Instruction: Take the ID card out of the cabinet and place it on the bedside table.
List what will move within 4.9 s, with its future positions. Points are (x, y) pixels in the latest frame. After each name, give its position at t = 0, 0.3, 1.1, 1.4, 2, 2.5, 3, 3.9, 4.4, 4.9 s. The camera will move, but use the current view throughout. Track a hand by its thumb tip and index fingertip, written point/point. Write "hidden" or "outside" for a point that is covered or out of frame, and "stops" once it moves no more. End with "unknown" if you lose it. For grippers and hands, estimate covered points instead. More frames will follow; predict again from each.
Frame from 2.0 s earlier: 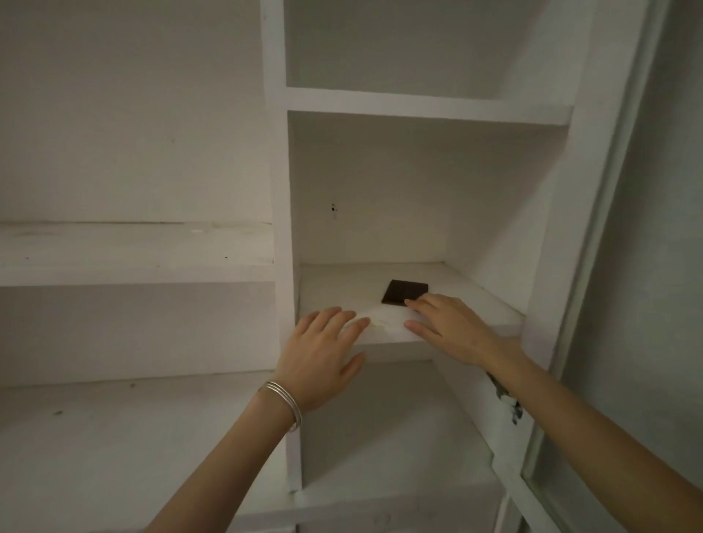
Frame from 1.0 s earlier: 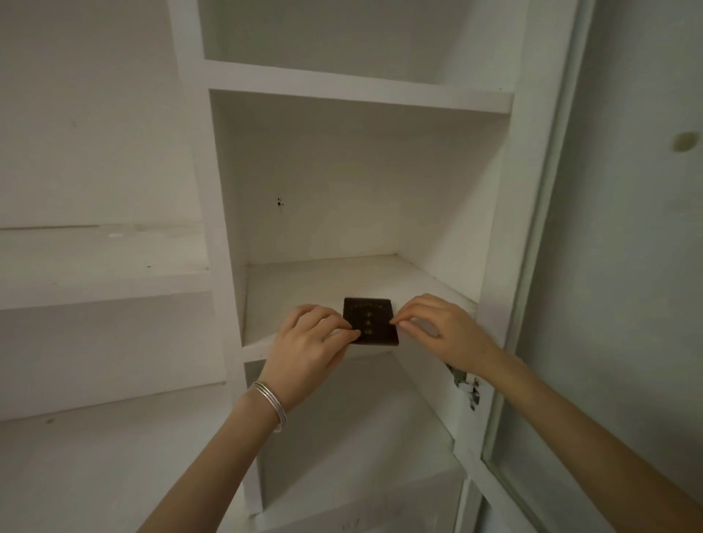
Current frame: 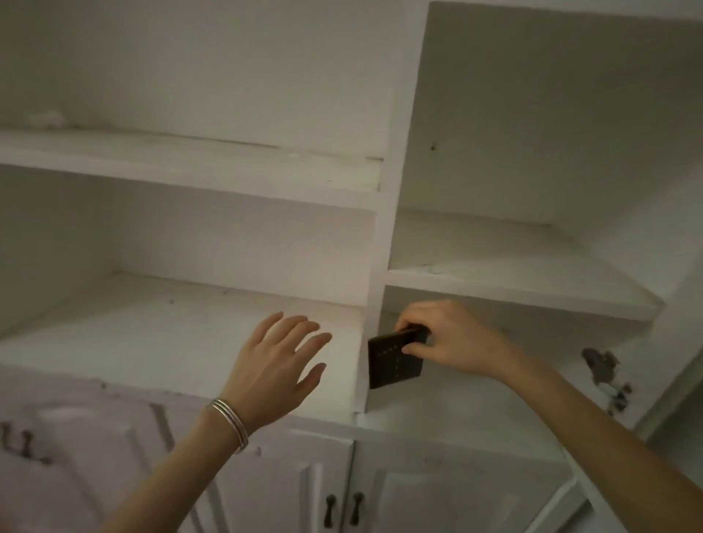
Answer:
dark ID card booklet: (395, 357) (290, 408) hidden hidden hidden hidden hidden hidden hidden hidden
left hand: (321, 363)/(322, 341) (183, 462)/(173, 434) unknown
right hand: (401, 346)/(397, 336) (296, 389)/(290, 385) unknown

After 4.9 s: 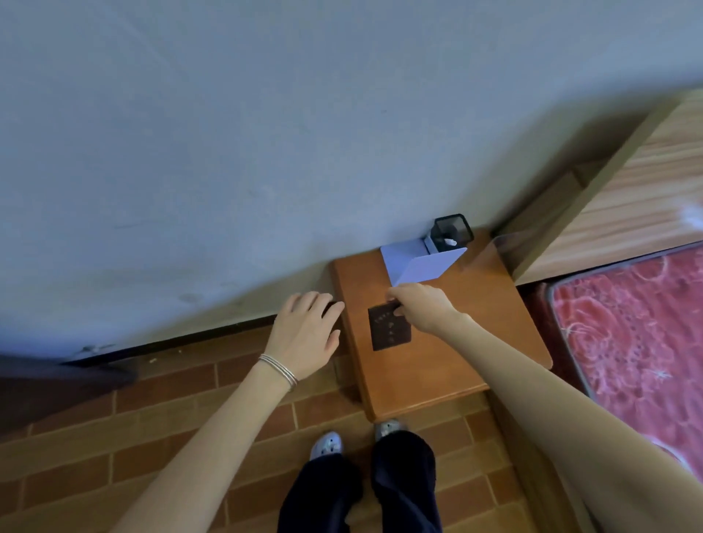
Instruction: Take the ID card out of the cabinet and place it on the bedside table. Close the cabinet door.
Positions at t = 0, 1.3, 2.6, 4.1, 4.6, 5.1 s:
dark ID card booklet: (389, 325) (362, 275) (371, 266) hidden hidden hidden
left hand: (332, 333)/(335, 307) (362, 357)/(356, 326) (354, 333)/(349, 310) unknown
right hand: (400, 305)/(392, 301) (372, 291)/(360, 276) (379, 285)/(370, 268) unknown

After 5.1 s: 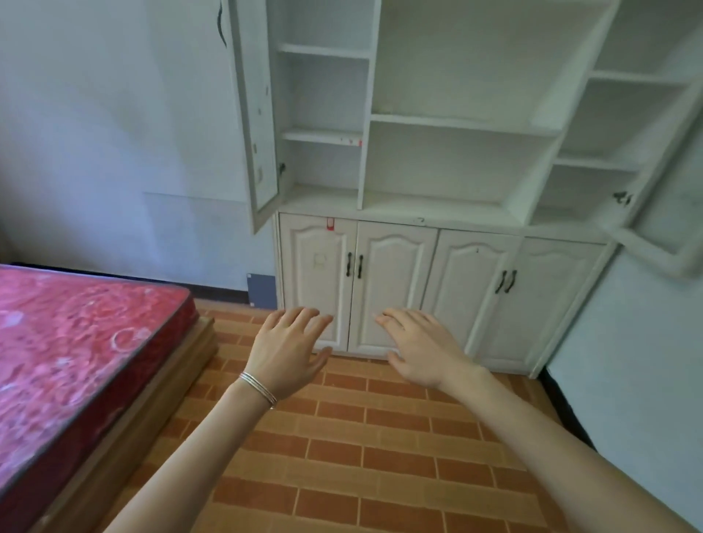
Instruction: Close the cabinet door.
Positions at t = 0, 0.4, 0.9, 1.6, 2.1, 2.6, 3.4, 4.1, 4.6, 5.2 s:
white glass cabinet door with scattered stickers: (254, 110) (254, 110) (254, 110) (254, 110) (244, 82) (256, 91) (313, 92) (317, 96) (317, 100) (333, 123)
left hand: (330, 349)/(327, 318) (278, 279)/(277, 260) (238, 226)/(240, 214) (242, 176)/(237, 169) (246, 163)/(237, 150) (263, 169)/(263, 143) (335, 168)/(342, 147) (351, 156)/(360, 131) (350, 149)/(362, 130) (383, 175)/(390, 167)
right hand: (386, 346)/(374, 311) (327, 277)/(319, 250) (284, 221)/(278, 200) (281, 172)/(273, 156) (281, 167)/(276, 152) (301, 168)/(300, 154) (363, 167)/(362, 154) (374, 163)/(375, 152) (379, 161)/(378, 150) (406, 181)/(409, 172)

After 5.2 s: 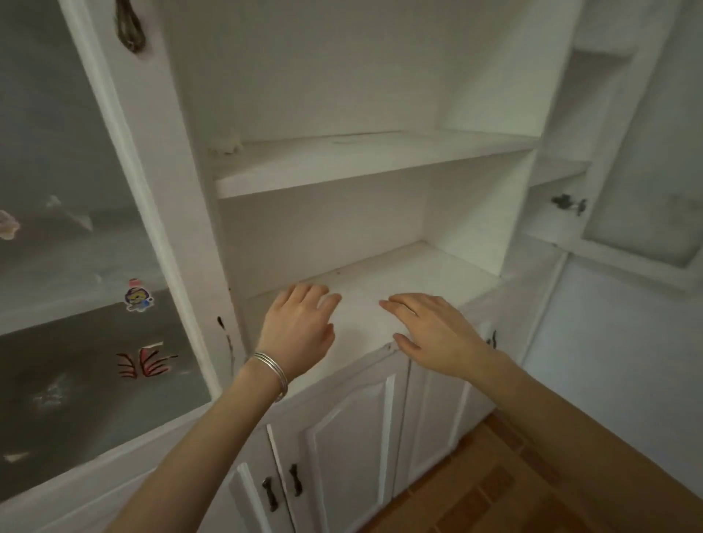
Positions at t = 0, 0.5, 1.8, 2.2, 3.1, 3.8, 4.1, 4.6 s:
white glass cabinet door with clustered stickers: (654, 148) (654, 148) (654, 148) (654, 148) (665, 121) (596, 125) (574, 117) (553, 114)
left hand: (322, 336)/(330, 306) (560, 355)/(564, 330) outside outside outside (637, 224)/(632, 204) (588, 219)/(589, 195) (546, 198)/(547, 176)
right hand: (397, 337)/(387, 305) (665, 370)/(650, 328) outside outside outside (670, 194)/(665, 163) (611, 192)/(608, 161) (576, 182)/(565, 158)

